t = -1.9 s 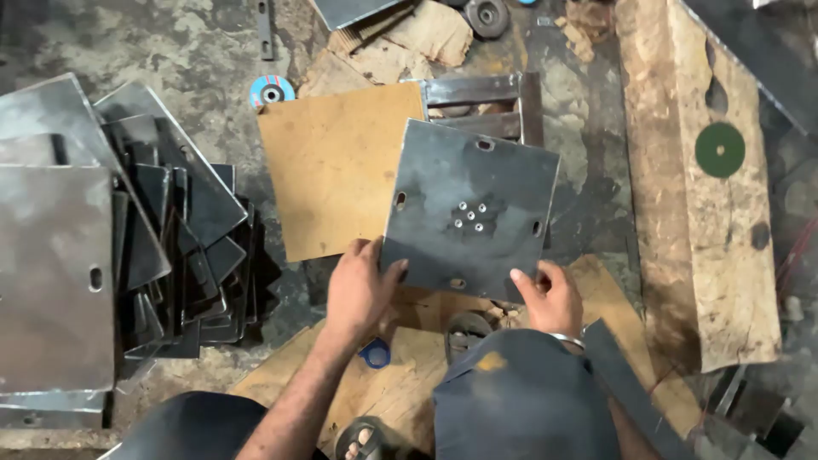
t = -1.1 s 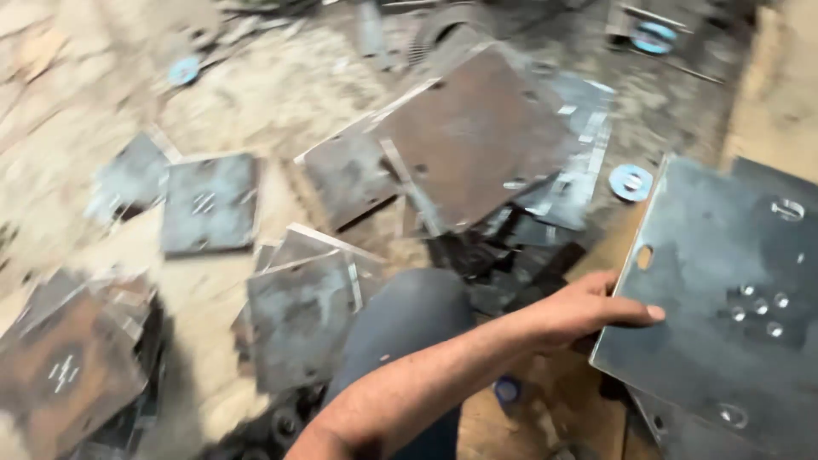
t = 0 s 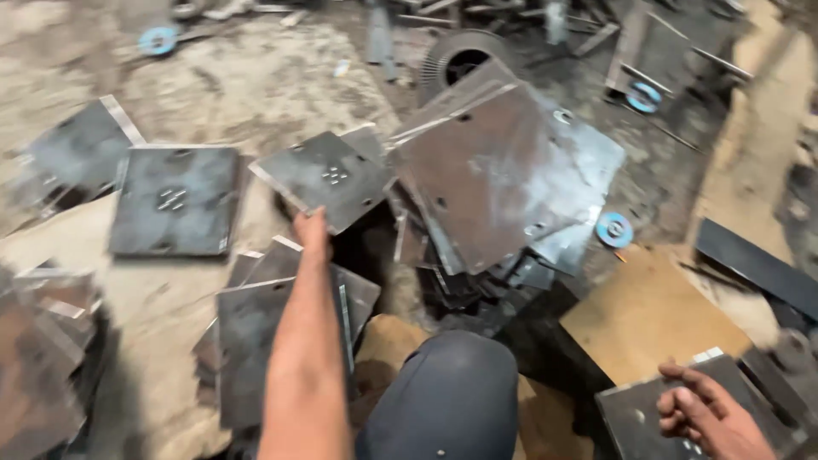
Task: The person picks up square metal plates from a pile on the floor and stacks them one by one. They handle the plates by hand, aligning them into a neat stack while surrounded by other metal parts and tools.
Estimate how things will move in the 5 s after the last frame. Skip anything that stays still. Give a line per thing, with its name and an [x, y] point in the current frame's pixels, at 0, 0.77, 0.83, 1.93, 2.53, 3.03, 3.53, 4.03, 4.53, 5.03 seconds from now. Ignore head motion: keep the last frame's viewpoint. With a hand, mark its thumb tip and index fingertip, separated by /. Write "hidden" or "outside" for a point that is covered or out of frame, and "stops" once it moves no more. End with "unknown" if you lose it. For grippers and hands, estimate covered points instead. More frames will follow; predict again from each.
dark blue-grey square metal plate: [330, 176] [354, 167] [354, 167] hidden hidden hidden hidden hidden hidden hidden
brown square metal plate: [488, 172] [460, 156] [470, 158] [691, 389] [706, 386] [706, 389] [716, 395] [733, 401] [753, 425] [759, 412]
left hand: [320, 209]/[318, 210] [453, 221]/[426, 199] [458, 220]/[430, 197] [623, 366]/[590, 344] [590, 382]/[597, 350] [578, 376]/[593, 349] [590, 386]/[598, 356] [601, 389]/[609, 358] [735, 342]/[731, 314] [741, 330]/[739, 304]
right hand: [689, 393]/[671, 375] [529, 182]/[560, 176] [537, 193]/[566, 190] outside outside outside outside outside outside outside

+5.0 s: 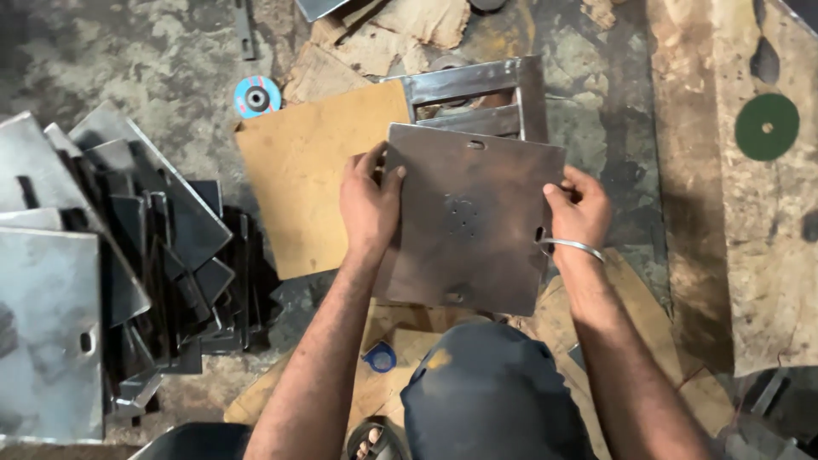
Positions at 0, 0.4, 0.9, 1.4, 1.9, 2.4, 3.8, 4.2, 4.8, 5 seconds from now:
brown square metal plate: [464, 216] [463, 205] [478, 178] [457, 179] [454, 186] [451, 192] [476, 215] [482, 260] [276, 358] [416, 263]
left hand: [401, 170]/[384, 145] [372, 156]/[376, 139] [383, 232]/[374, 211] [378, 234]/[367, 215] [388, 291]/[369, 259] [376, 290]/[364, 266] [437, 274]/[442, 283] [421, 282]/[394, 272] unknown
right hand: [546, 188]/[562, 169] [554, 197]/[568, 177] [543, 243]/[556, 227] [532, 230]/[540, 213] [516, 279]/[539, 242] [516, 275]/[537, 252] [530, 156]/[540, 135] [561, 246]/[564, 241] [374, 334]/[386, 332] [480, 307]/[496, 276]

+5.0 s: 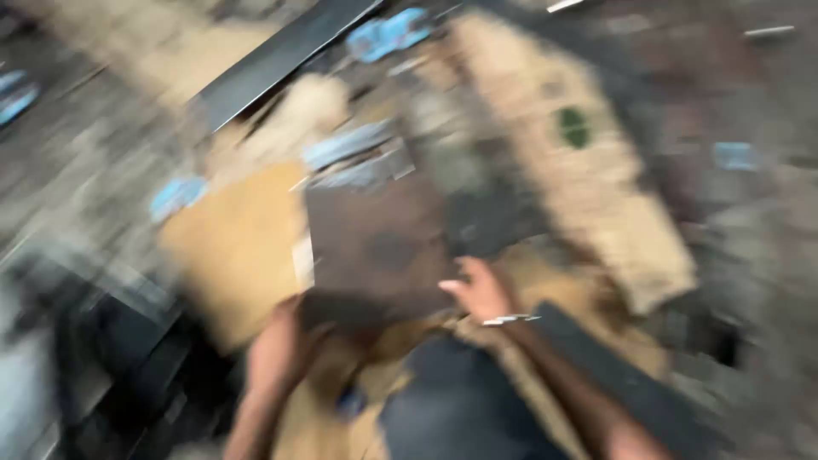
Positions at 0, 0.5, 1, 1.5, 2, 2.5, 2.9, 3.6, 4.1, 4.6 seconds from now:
brown square metal plate: [378, 250] [433, 216] [425, 219] [426, 220] [411, 231] [414, 236] [405, 228] [411, 222] [457, 202] [468, 217]
left hand: [317, 334]/[292, 308] [360, 301]/[346, 271] [348, 303]/[339, 273] [349, 304]/[339, 273] [335, 310]/[329, 289] [349, 318]/[328, 312] [336, 202]/[319, 190] [345, 173]/[331, 162] [359, 245]/[351, 230] [384, 275]/[359, 240]
right hand: [439, 288]/[455, 262] [483, 298]/[505, 256] [472, 299]/[501, 261] [476, 302]/[502, 268] [464, 306]/[486, 277] [472, 314]/[489, 291] [484, 204]/[494, 188] [479, 180]/[488, 167] [528, 246]/[532, 238] [520, 273]/[521, 268]

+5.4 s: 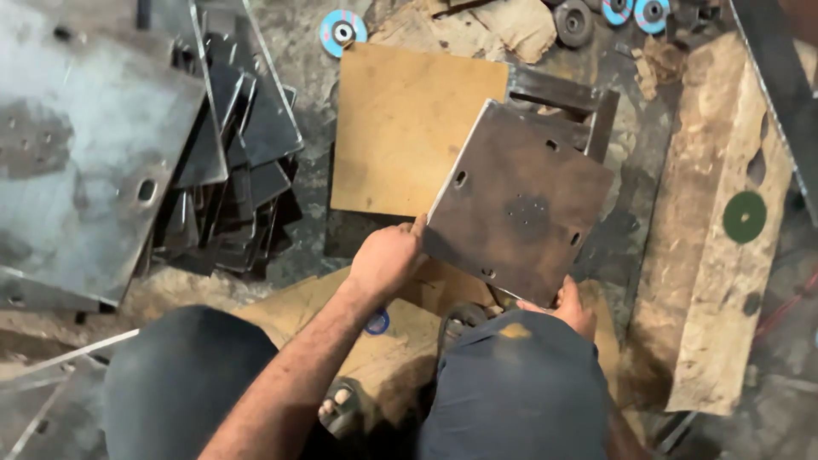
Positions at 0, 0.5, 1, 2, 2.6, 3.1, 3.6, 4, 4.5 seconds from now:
brown square metal plate: [520, 210] [540, 221] [541, 225] [567, 253] [542, 238] [558, 321] stops
left hand: [419, 252]/[419, 220] [463, 217]/[449, 199] [465, 221]/[452, 213] [518, 239]/[492, 201] [514, 211]/[501, 167] outside outside outside outside
right hand: [522, 305]/[569, 275] [575, 261]/[588, 249] [571, 264]/[585, 252] [582, 238]/[628, 236] [573, 226]/[611, 236] [536, 339]/[567, 323] outside outside/[393, 451] outside

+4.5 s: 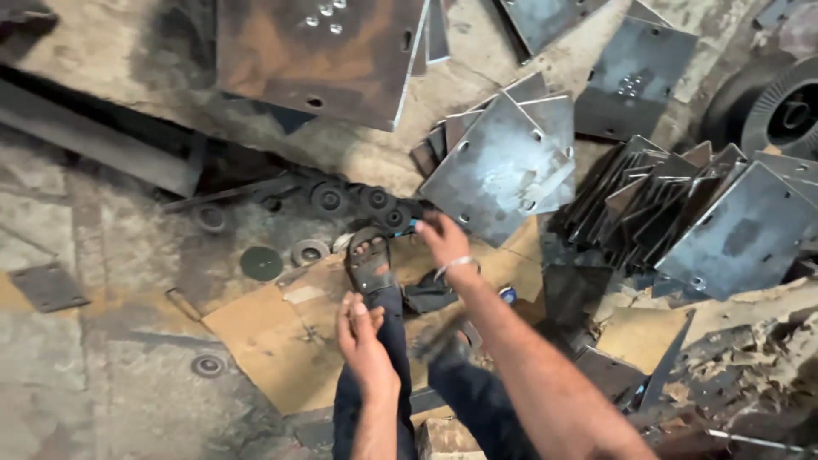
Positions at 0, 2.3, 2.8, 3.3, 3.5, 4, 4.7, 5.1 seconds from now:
mottled blue-silver square metal plate: [498, 172] [656, 29] [671, 36] stops
orange rusty square metal plate: [325, 15] [325, 15] [335, 21] [384, 110] [476, 220] [559, 203] [554, 194] [552, 205]
right hand: [421, 225]/[430, 223] [644, 72]/[635, 77] [569, 187]/[563, 192] [518, 205]/[516, 208] [585, 303]/[575, 290] [651, 249]/[663, 243] [598, 280]/[625, 264] [595, 293]/[625, 268]

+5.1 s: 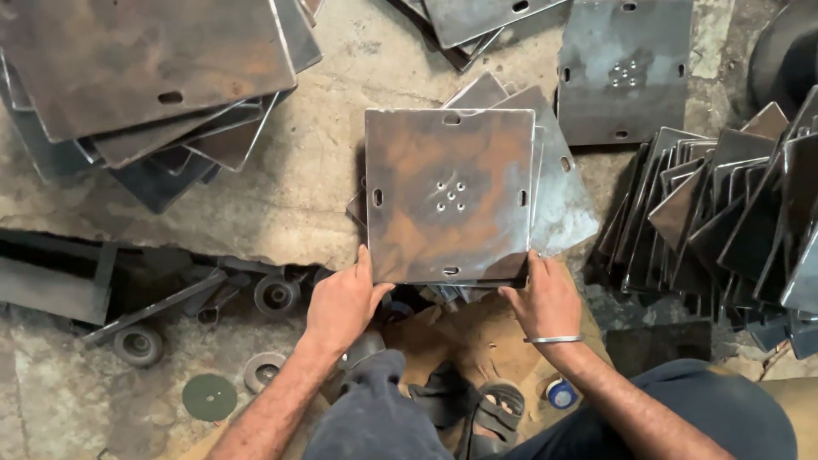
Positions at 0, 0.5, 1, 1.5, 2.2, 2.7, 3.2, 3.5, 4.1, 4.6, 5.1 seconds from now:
grey-brown square metal plate: [138, 19] [138, 19] [138, 19] [138, 19] [138, 19] [148, 1] [335, 191] [448, 274] [452, 216] [457, 219] [449, 221]
left hand: [390, 288]/[362, 247] [385, 286]/[364, 244] [404, 291]/[380, 290] [386, 277]/[372, 271] [36, 184]/outside [90, 151]/[59, 157] [212, 267]/[233, 250] [368, 279]/[375, 268] [372, 287]/[341, 272] [392, 316]/[367, 280] [388, 315]/[368, 283]
right hand: [504, 291]/[533, 251] [501, 290]/[527, 276] [508, 244]/[542, 229] [502, 252]/[537, 236] [341, 140]/[363, 112] [273, 70]/[295, 14] [425, 303]/[422, 254] [529, 357]/[523, 331] [523, 310]/[551, 268] [519, 304]/[541, 260] [518, 305]/[539, 262]

